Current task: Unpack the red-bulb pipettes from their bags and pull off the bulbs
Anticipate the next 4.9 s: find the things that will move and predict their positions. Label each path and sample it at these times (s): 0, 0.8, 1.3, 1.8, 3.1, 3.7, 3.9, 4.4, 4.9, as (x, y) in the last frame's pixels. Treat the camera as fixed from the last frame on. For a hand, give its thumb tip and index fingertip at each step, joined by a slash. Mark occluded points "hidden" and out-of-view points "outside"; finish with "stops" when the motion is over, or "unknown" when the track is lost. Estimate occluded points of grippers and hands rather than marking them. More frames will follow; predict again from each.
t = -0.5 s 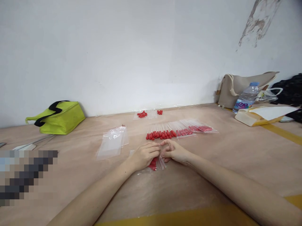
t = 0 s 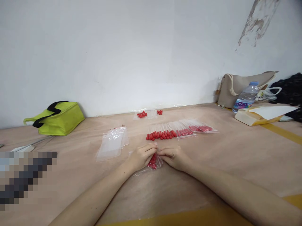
clear zip bag: (149, 163) (151, 163) (151, 164) (151, 162) (151, 153) (151, 155) (151, 156) stops
right hand: (161, 156)/(156, 156) (163, 153)/(162, 155) (162, 157)/(162, 160) (162, 158)/(161, 160) (158, 156)/(152, 145) (154, 161)/(152, 150) (155, 158)/(152, 152) (157, 157)/(155, 150) (156, 154)/(158, 152)

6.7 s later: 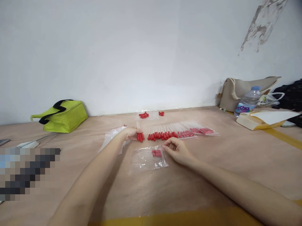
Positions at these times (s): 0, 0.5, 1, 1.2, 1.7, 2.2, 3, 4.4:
clear zip bag: (149, 159) (149, 159) (149, 158) (150, 158) (153, 161) (155, 161) (150, 162) (113, 143)
bunch of red-bulb pipettes: (151, 153) (151, 153) (151, 153) (151, 153) (155, 155) (162, 156) (171, 134) (171, 134)
right hand: (164, 146)/(165, 148) (162, 151)/(164, 152) (164, 149)/(164, 150) (165, 150)/(165, 151) (159, 160)/(161, 156) (170, 159)/(168, 156) (181, 130)/(178, 128) (173, 134)/(173, 134)

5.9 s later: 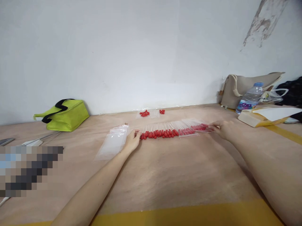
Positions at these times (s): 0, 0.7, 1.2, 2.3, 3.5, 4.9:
clear zip bag: hidden (153, 165) (151, 168) (170, 173) (174, 175) (168, 170)
left hand: (140, 132)/(141, 133) (151, 140)/(152, 139) (160, 151)/(161, 142) (160, 155)/(157, 157) (160, 159)/(155, 159) unknown

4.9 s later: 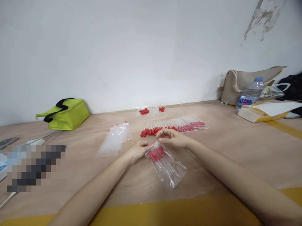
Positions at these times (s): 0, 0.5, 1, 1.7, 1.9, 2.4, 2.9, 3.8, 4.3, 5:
clear zip bag: (165, 164) (162, 158) (160, 156) (161, 153) (161, 154) (161, 152) (161, 152) (159, 154) stops
bunch of red-bulb pipettes: hidden hidden hidden (158, 151) (158, 151) (157, 150) (155, 151) (122, 125) (139, 132) (137, 132)
right hand: (160, 142)/(159, 140) (169, 161)/(167, 148) (169, 163)/(167, 153) (167, 157)/(167, 150) stops

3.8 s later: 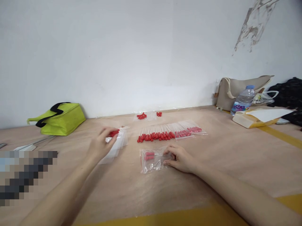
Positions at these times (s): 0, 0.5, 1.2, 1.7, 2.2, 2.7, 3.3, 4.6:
bunch of red-bulb pipettes: (118, 131) (136, 137) (134, 138) (136, 138) stops
bunch of red-bulb pipettes: (155, 156) (155, 156) (155, 156) (155, 156) (155, 156) (153, 161) (114, 134) (135, 138)
left hand: (117, 135)/(117, 131) (138, 144)/(137, 138) (137, 143)/(136, 137) (136, 144)/(136, 136) (145, 164)/(146, 156) (147, 165)/(146, 163) (111, 136)/(108, 132) (140, 147)/(138, 149)

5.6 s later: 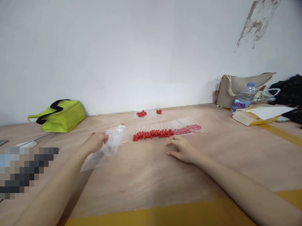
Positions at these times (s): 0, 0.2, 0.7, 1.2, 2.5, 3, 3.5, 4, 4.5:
clear zip bag: (101, 153) (105, 149) (102, 152) hidden (98, 152) stops
clear zip bag: (191, 126) (190, 126) (194, 122) (157, 149) (150, 166) (150, 165) (149, 164) (150, 164) (151, 162)
left hand: (101, 141)/(104, 142) (109, 141)/(115, 140) (112, 140)/(114, 134) unknown
right hand: (170, 151)/(168, 145) (184, 135)/(182, 132) (201, 122)/(201, 125) (170, 137)/(175, 142) (163, 158)/(163, 159) (162, 157)/(164, 158) (165, 156)/(159, 154) (163, 154)/(159, 155) (166, 155)/(159, 158)

